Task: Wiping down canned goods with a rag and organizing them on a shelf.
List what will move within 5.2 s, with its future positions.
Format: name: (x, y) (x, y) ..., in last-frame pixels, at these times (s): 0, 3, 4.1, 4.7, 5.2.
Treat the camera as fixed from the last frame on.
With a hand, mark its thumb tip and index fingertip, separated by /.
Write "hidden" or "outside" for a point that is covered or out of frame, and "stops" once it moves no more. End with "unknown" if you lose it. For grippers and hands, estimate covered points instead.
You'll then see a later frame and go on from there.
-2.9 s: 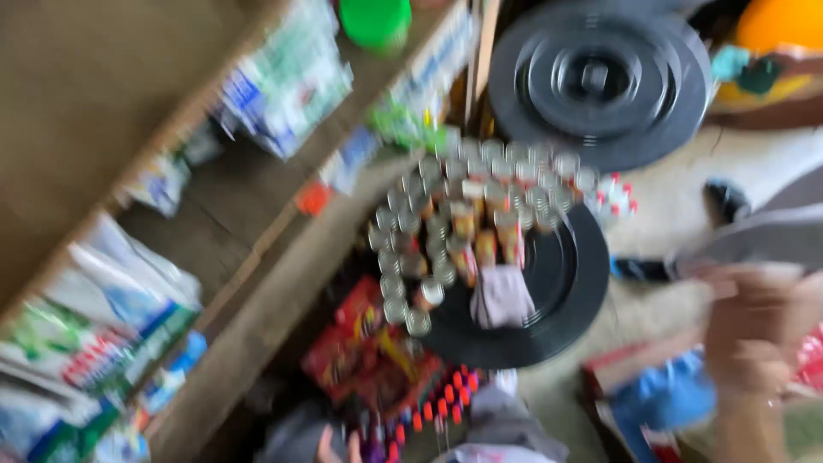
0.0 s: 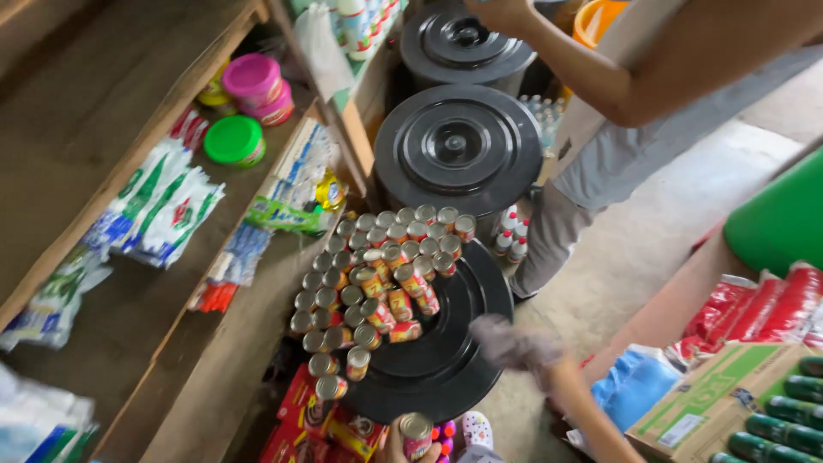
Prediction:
gray rag: (512, 345) (423, 399) (414, 378) (458, 361) (501, 316)
pink-labeled can: (415, 435) hidden hidden hidden (408, 404)
right hand: (521, 359)/(515, 350) (446, 421)/(423, 394) (432, 401)/(414, 392) (471, 370)/(458, 351) (512, 324)/(498, 293)

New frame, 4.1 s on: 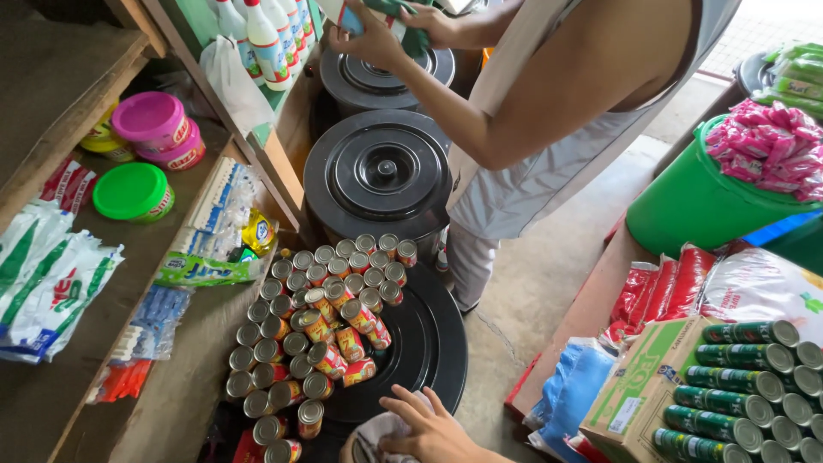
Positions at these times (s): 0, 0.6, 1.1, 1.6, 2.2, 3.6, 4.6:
gray rag: (381, 437) (426, 410) (467, 361) (378, 444) (382, 409) (356, 399) (336, 439)
pink-labeled can: hidden hidden (376, 459) (373, 443) (368, 416) (328, 406) (315, 385)
right hand: (402, 457)/(382, 451) (440, 417)/(425, 398) (477, 365)/(459, 334) outside/(357, 426) (399, 429)/(368, 404) (361, 419)/(341, 380) outside/(327, 415)

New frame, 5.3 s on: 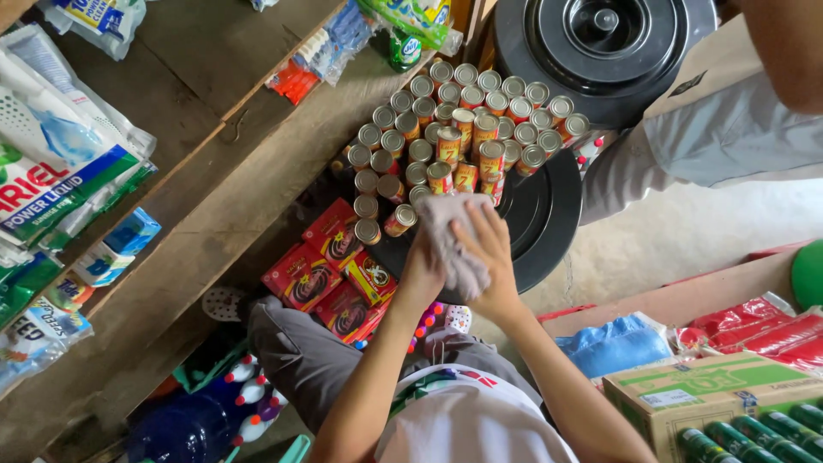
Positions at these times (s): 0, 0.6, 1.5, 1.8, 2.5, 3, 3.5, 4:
gray rag: (453, 242) (481, 219) (503, 246) (523, 257) (472, 272) (484, 251) (474, 231) (432, 274)
pink-labeled can: (454, 241) (463, 263) (473, 261) (479, 257) (454, 274) (441, 283) (399, 279) (359, 270)
left hand: (449, 245)/(451, 220) (452, 245)/(459, 220) (495, 282)/(459, 229) (506, 281)/(470, 225) (476, 307)/(465, 274) (445, 285)/(436, 255) (368, 270)/(405, 248) (322, 255)/(371, 241)
right hand: (447, 275)/(450, 231) (473, 245)/(484, 209) (506, 252)/(489, 245) (535, 256)/(513, 245) (482, 317)/(470, 262) (489, 270)/(487, 240) (454, 268)/(457, 232) (384, 234)/(352, 222)

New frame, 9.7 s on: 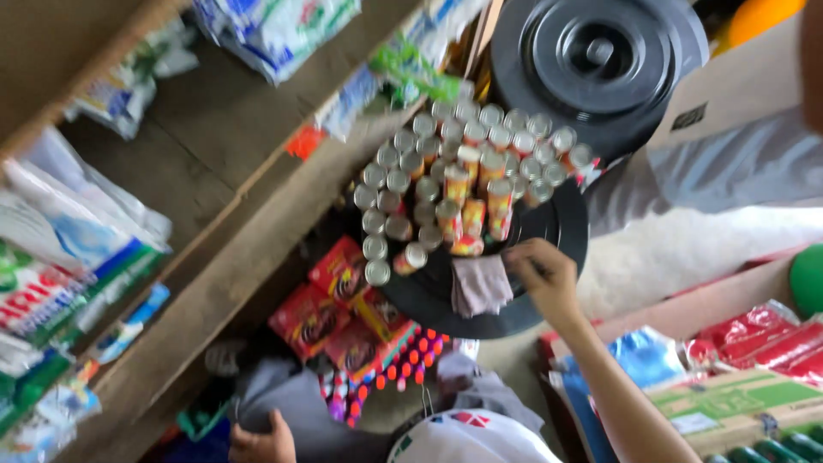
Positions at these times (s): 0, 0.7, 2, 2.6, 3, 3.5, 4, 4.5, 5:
gray rag: (481, 284) (478, 272) (482, 317) (527, 327) (507, 314) (529, 285) (489, 339) (465, 349) (455, 363)
red and yellow can: (377, 273) (377, 273) (377, 273) (376, 269) (445, 292) (464, 300) (458, 295) (451, 290) (450, 297)
left hand: (274, 415)/(238, 435) (293, 415)/(251, 426) (465, 336)/(465, 321) (388, 271)/(361, 262) (450, 295)/(432, 276) (459, 294)/(446, 262) (449, 299)/(471, 279) (429, 296)/(463, 279) (444, 297)/(455, 268)
right hand: (515, 259)/(512, 257) (460, 313)/(471, 263) (481, 319)/(477, 309) (539, 322)/(534, 313) (512, 333)/(517, 326) (516, 310)/(525, 260) (484, 360)/(482, 317) (467, 383)/(447, 349) (463, 393)/(441, 364)

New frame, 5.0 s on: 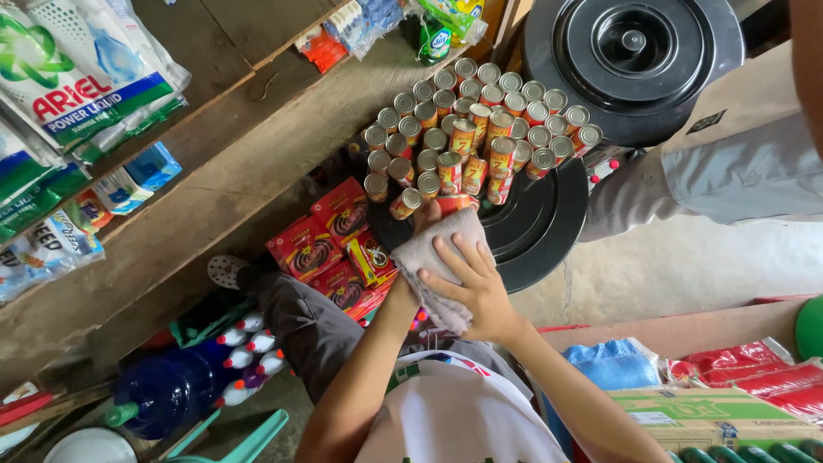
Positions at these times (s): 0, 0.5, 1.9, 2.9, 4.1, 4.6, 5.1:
gray rag: (441, 266) (445, 244) (446, 238) (456, 248) (498, 198) (485, 232) (499, 240)
red and yellow can: (447, 208) (456, 190) (455, 182) (464, 194) (485, 223) (452, 209) (459, 221)
left hand: (442, 216)/(457, 198) (427, 207)/(460, 195) (435, 195)/(471, 191) (448, 224)/(461, 212) (474, 229)/(476, 199) (431, 208)/(466, 203) (439, 218)/(456, 201)
right hand: (444, 305)/(428, 266) (446, 285)/(434, 244) (448, 278)/(440, 240) (452, 284)/(459, 242) (508, 222)/(502, 220) (474, 273)/(479, 222) (499, 244)/(504, 208)

